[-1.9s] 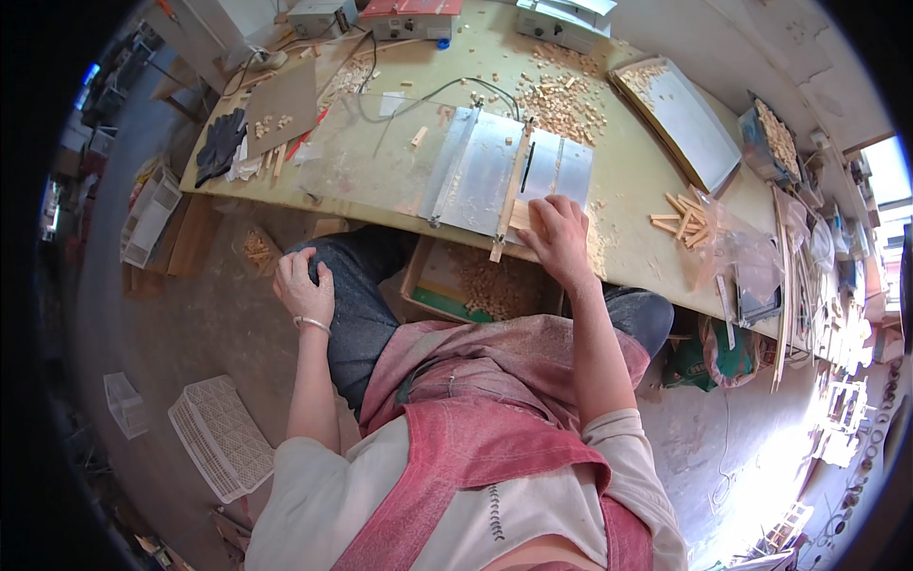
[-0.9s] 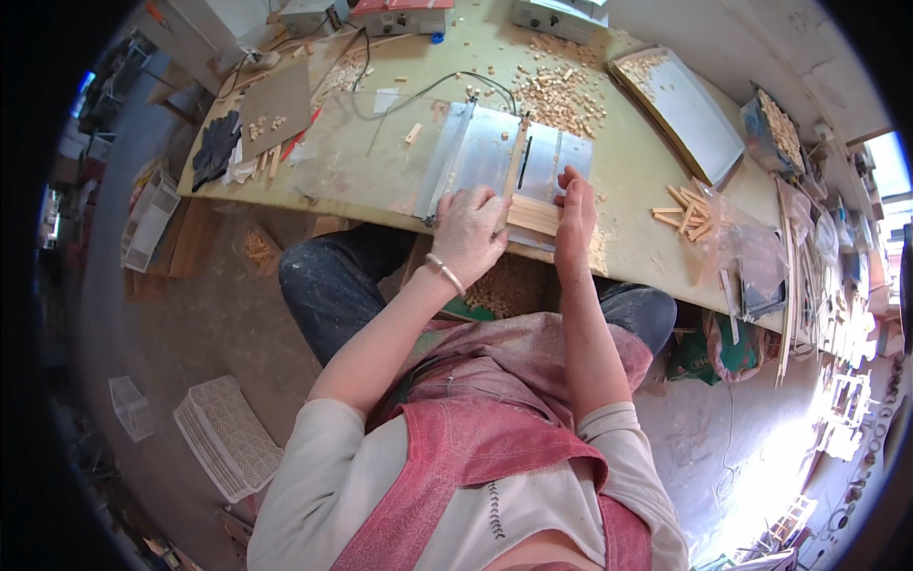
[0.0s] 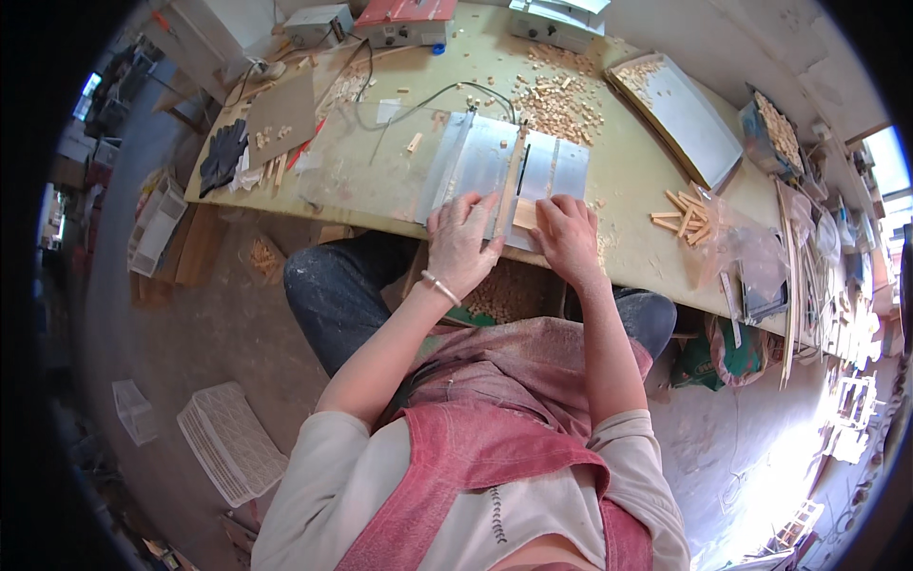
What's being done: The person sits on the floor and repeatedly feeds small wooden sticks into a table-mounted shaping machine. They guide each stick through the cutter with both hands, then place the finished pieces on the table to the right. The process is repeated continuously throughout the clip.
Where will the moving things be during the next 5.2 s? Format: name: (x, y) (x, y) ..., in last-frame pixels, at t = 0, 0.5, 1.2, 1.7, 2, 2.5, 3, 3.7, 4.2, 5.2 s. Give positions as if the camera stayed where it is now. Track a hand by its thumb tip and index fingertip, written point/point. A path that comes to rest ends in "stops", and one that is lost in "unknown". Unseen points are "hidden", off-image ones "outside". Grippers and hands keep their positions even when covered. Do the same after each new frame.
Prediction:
bundle of wooden sticks: (531, 216) (531, 206) (536, 188) (543, 188) (525, 213) (524, 205) (525, 194) (527, 184) (528, 176) (516, 217)
left hand: (497, 241)/(494, 197) (484, 260)/(479, 212) (487, 264)/(481, 216) (478, 242)/(473, 200) (492, 223)/(494, 194) (501, 215)/(506, 189) (504, 204)/(506, 180) (507, 192)/(509, 168) (508, 187)/(510, 163) (497, 229)/(496, 206)
right hand: (535, 232)/(539, 205) (537, 224)/(541, 194) (540, 204)/(544, 178) (547, 204)/(550, 179) (532, 229)/(533, 204) (529, 221)/(531, 197) (530, 211)/(534, 189) (532, 200)/(535, 177) (532, 192)/(537, 174) (522, 231)/(525, 211)

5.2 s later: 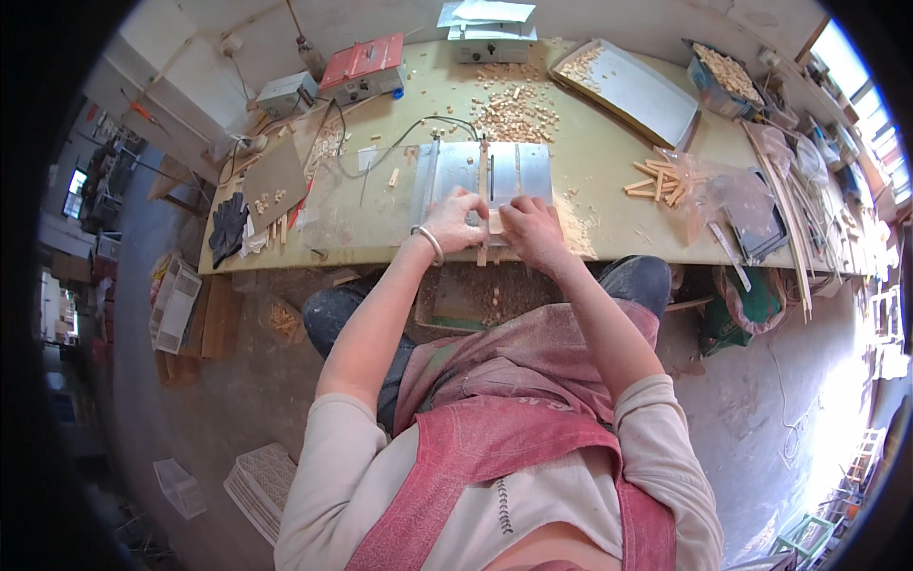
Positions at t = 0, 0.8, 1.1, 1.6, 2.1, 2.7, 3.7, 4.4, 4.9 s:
bundle of wooden sticks: (498, 221) (501, 215) (501, 204) (502, 190) (513, 200) (504, 219) (499, 194) (508, 208) (493, 216)
left hand: (483, 236)/(478, 216) (483, 228)/(481, 205) (483, 219)/(482, 197) (485, 203)/(482, 182) (483, 230)/(481, 209) (478, 239)/(483, 232) (484, 208)/(482, 185) (483, 242)/(483, 222) (485, 229)/(482, 205)
right hand: (507, 232)/(505, 214) (511, 227)/(514, 209) (510, 216)/(514, 198) (512, 203)/(512, 183) (521, 214)/(522, 195) (515, 230)/(514, 209) (508, 207)/(510, 189) (515, 221)/(515, 201) (503, 230)/(503, 208)

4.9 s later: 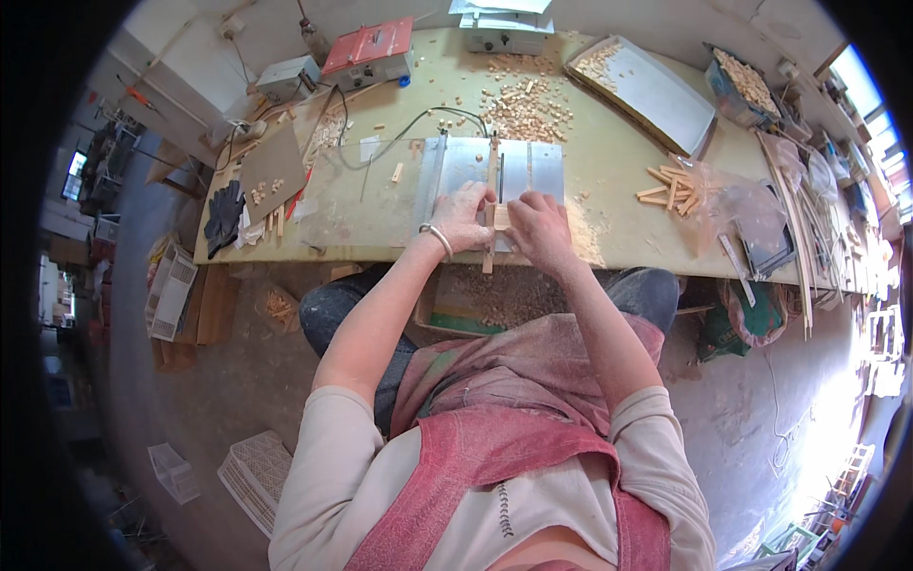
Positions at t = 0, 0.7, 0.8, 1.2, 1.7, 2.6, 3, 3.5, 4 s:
bundle of wooden sticks: (501, 217) (508, 205) (508, 202) (510, 186) (518, 213) (506, 198) (507, 184) (509, 221) (506, 221)
left hand: (492, 231)/(489, 205) (492, 221)/(491, 196) (493, 217)/(491, 193) (493, 201)/(491, 178) (493, 248)/(489, 224) (492, 213)/(490, 188) (493, 198)/(490, 174) (488, 236)/(486, 212) (489, 235)/(488, 208)
right hand: (510, 232)/(511, 210) (519, 220)/(521, 196) (519, 217)/(521, 193) (520, 201)/(521, 178) (528, 229)/(529, 202) (515, 214)/(515, 189) (513, 199)/(515, 176) (515, 237)/(516, 211) (517, 236)/(518, 208)

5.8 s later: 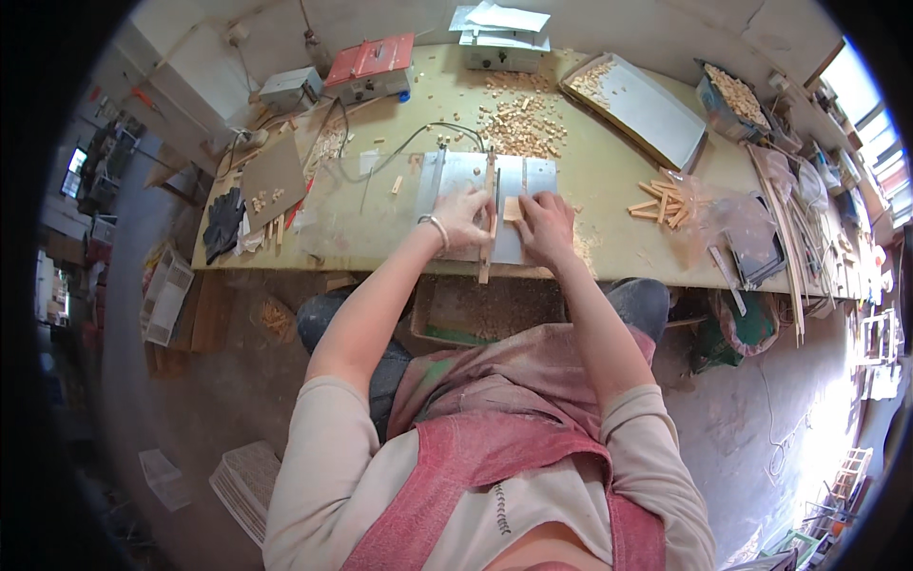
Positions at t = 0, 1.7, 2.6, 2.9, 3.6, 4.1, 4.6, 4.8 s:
bundle of wooden sticks: (514, 210) (510, 211) (495, 230) (497, 216) (504, 202) (493, 234) (494, 230) (492, 221)
right hand: (517, 224)/(520, 198) (510, 224)/(513, 200) (505, 242)/(503, 217) (505, 231)/(503, 206) (508, 216)/(509, 194) (500, 248)/(498, 224) (517, 242)/(524, 213) (555, 235)/(569, 207)

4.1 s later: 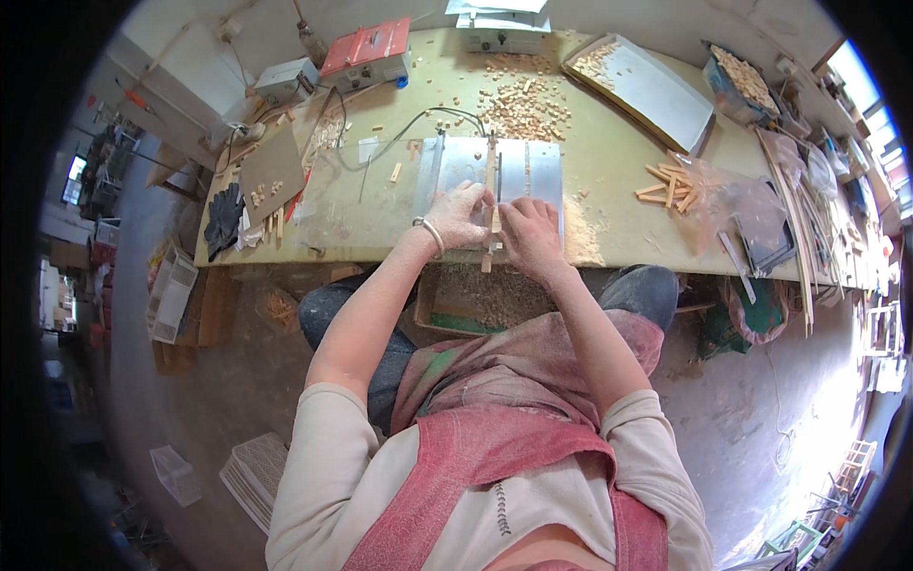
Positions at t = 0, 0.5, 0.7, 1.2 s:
bundle of wooden sticks: (496, 220) (498, 216) (496, 207) (495, 194)
left hand: (492, 234)/(485, 205) (490, 229)/(486, 203) (486, 221)/(484, 197) (487, 208)/(485, 184)
right hand: (505, 234)/(502, 209) (522, 229)/(529, 198) (561, 220)/(575, 192) (639, 207)/(655, 191)

